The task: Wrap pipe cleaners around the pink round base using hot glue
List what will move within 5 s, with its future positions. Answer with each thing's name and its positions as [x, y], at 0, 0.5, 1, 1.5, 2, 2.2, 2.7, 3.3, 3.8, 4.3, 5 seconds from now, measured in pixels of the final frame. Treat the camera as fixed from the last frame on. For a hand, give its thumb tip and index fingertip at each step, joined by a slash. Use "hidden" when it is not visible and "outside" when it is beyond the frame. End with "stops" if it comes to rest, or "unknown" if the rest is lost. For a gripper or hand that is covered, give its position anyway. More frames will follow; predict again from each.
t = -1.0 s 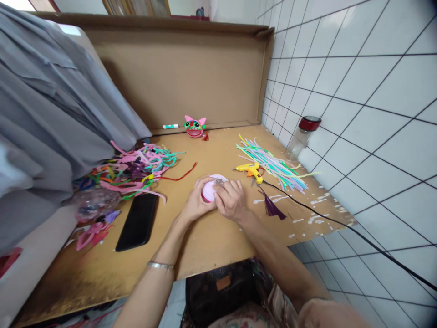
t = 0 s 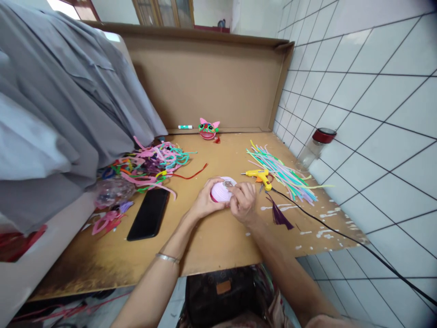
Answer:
yellow hot glue gun: [259, 176] [258, 174] [259, 174] [254, 168] [245, 171] [243, 173] stops
right hand: [236, 195]/[228, 190] [257, 175]/[267, 174] [256, 179]/[267, 176] [255, 176]/[260, 168] [248, 179]/[251, 171] [246, 180]/[249, 172] [246, 180]/[248, 172] [249, 180]/[248, 172] stops

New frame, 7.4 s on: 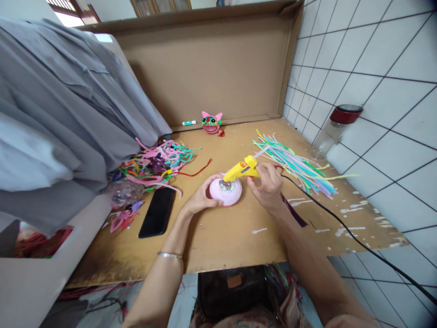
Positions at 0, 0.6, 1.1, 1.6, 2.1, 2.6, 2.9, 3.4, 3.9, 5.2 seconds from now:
yellow hot glue gun: [243, 169] [270, 162] [265, 169] stops
right hand: [251, 175]/[250, 168] [269, 168]/[276, 164] [252, 181]/[249, 175] [227, 188]/[221, 185] [229, 186]/[226, 185] [233, 187]/[228, 187] [233, 189]/[226, 188] stops

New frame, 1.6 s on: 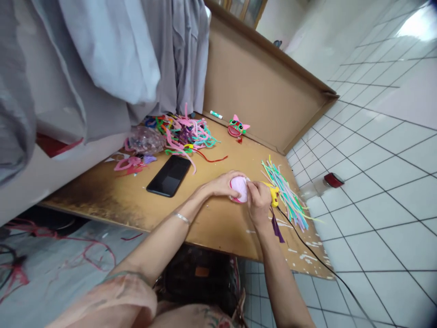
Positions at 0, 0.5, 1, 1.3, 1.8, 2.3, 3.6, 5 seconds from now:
right hand: [250, 188]/[245, 183] [252, 187]/[247, 185] [252, 190]/[247, 187] [252, 191]/[245, 187] [249, 192]/[243, 188] [248, 193]/[242, 188] [247, 191]/[242, 189] [253, 178]/[251, 173]

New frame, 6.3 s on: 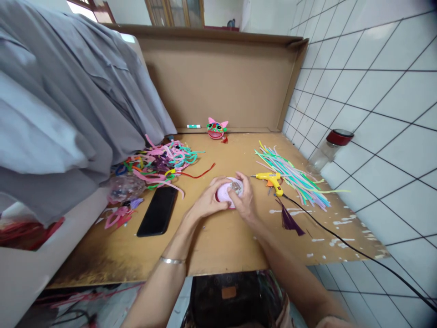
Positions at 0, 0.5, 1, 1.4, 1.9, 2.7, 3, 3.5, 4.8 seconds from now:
right hand: [230, 189]/[235, 175] [231, 190]/[235, 174] [229, 190]/[235, 174] [230, 190]/[232, 186] [229, 190]/[231, 188] [229, 191]/[235, 182] stops

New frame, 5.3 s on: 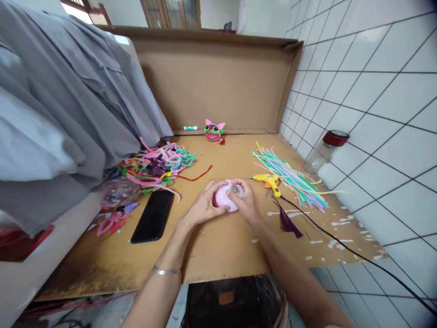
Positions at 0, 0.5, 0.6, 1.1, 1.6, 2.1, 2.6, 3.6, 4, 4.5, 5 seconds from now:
yellow hot glue gun: [268, 181] [268, 181] [268, 181] [268, 181] [268, 181] [268, 181] [268, 181] [266, 180] [266, 180] [248, 168] [246, 176]
left hand: [228, 208]/[228, 185] [228, 208]/[230, 187] [228, 208]/[230, 187] [230, 208]/[230, 187] [233, 208]/[230, 187] [232, 207]/[231, 187] [234, 209]/[231, 187] [233, 203]/[227, 182] [232, 202]/[225, 181] [229, 200]/[221, 179] [228, 199]/[222, 179]
right hand: [228, 192]/[233, 184] [228, 192]/[233, 184] [228, 191]/[233, 184] [232, 188]/[232, 184] [229, 192]/[233, 184] [229, 191]/[232, 184] [230, 191]/[232, 183] [264, 186]/[277, 185] [266, 182]/[277, 182] [251, 177]/[257, 172] [248, 184]/[253, 179]

